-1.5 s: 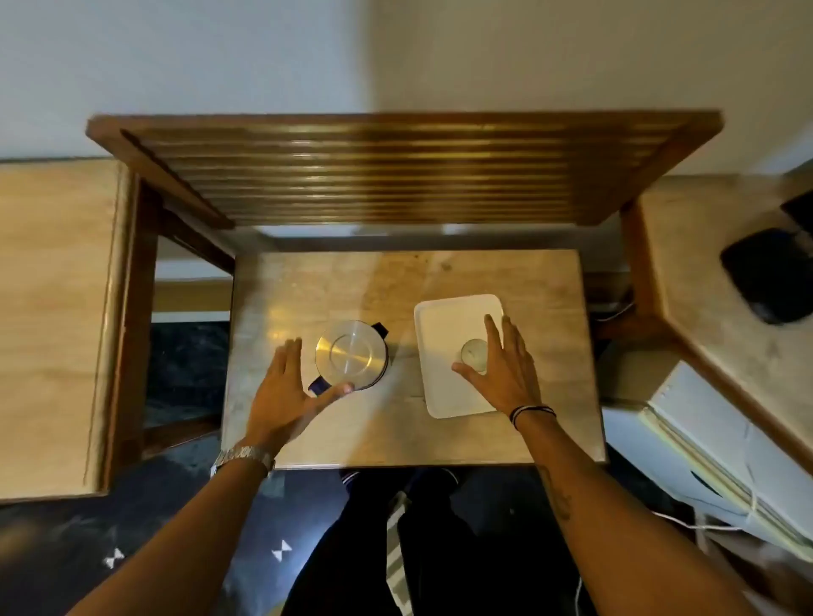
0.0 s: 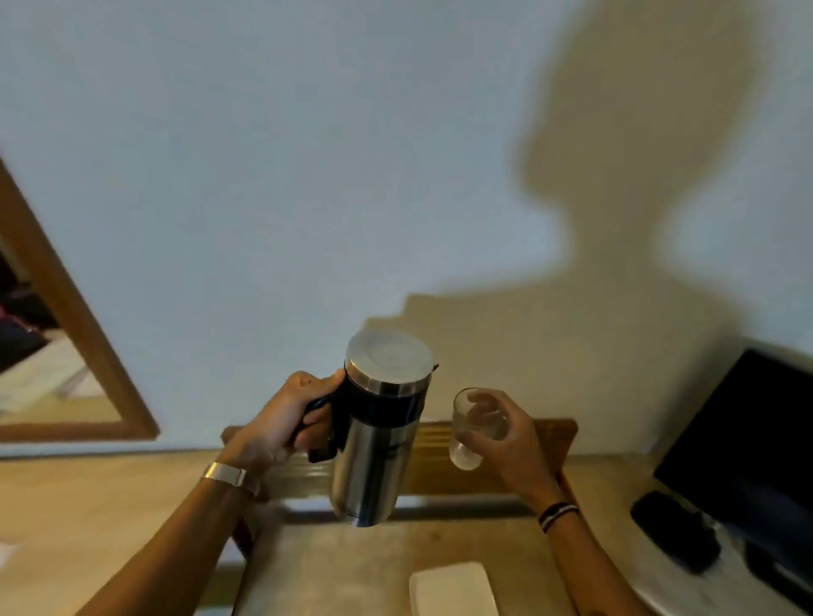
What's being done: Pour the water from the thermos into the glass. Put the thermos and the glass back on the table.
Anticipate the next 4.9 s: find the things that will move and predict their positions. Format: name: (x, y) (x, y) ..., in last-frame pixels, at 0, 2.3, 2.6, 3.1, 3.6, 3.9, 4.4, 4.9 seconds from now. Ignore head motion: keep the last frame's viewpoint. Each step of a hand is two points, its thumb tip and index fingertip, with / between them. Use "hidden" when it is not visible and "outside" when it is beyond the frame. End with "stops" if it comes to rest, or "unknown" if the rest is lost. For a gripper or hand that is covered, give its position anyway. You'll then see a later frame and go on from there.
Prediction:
steel thermos with blue handle: (377, 429) (336, 180) (341, 182) (349, 218) (373, 252) (382, 266) (387, 420) (371, 565)
clear drinking glass: (471, 429) (500, 272) (504, 275) (504, 256) (493, 228) (502, 239) (476, 424) (461, 585)
left hand: (350, 367)/(307, 414) (471, 64)/(428, 69) (475, 76)/(413, 12) (405, 68)/(327, 59) (306, 135)/(269, 192) (318, 158)/(286, 210) (354, 382)/(333, 435) (348, 548)/(336, 596)
right hand: (456, 428)/(469, 398) (478, 249)/(483, 222) (479, 255)/(484, 226) (483, 235)/(483, 208) (476, 214)/(485, 186) (482, 229)/(492, 200) (466, 440)/(474, 405) (444, 606)/(459, 571)

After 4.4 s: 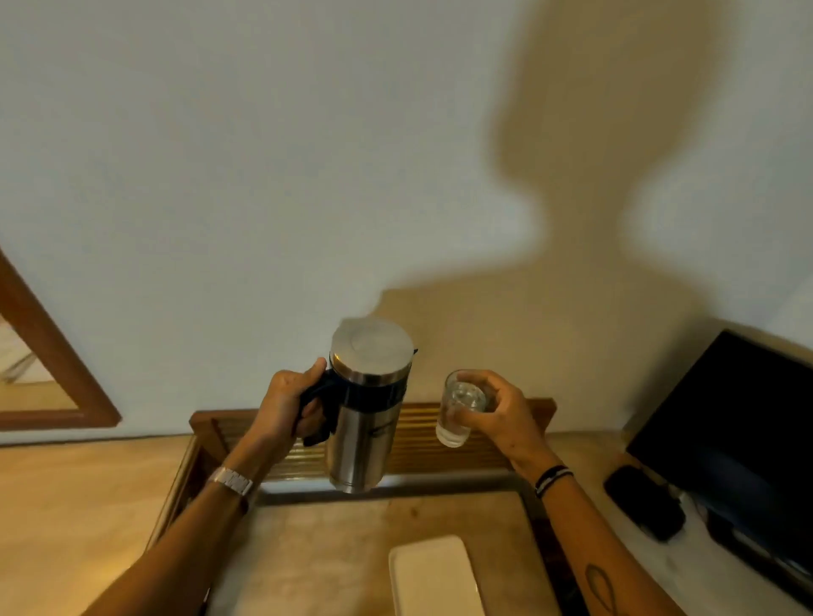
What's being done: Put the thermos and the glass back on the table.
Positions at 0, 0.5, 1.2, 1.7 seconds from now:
steel thermos with blue handle: (365, 406) (350, 547) (349, 560) (336, 581)
clear drinking glass: (459, 409) (440, 564) (437, 587) (434, 581)
left hand: (329, 368)/(307, 424) (325, 534)/(313, 582) (321, 565)/outside (305, 594)/outside
right hand: (447, 425)/(457, 390) (423, 584)/(438, 550) (423, 610)/(437, 574) (424, 597)/(448, 562)

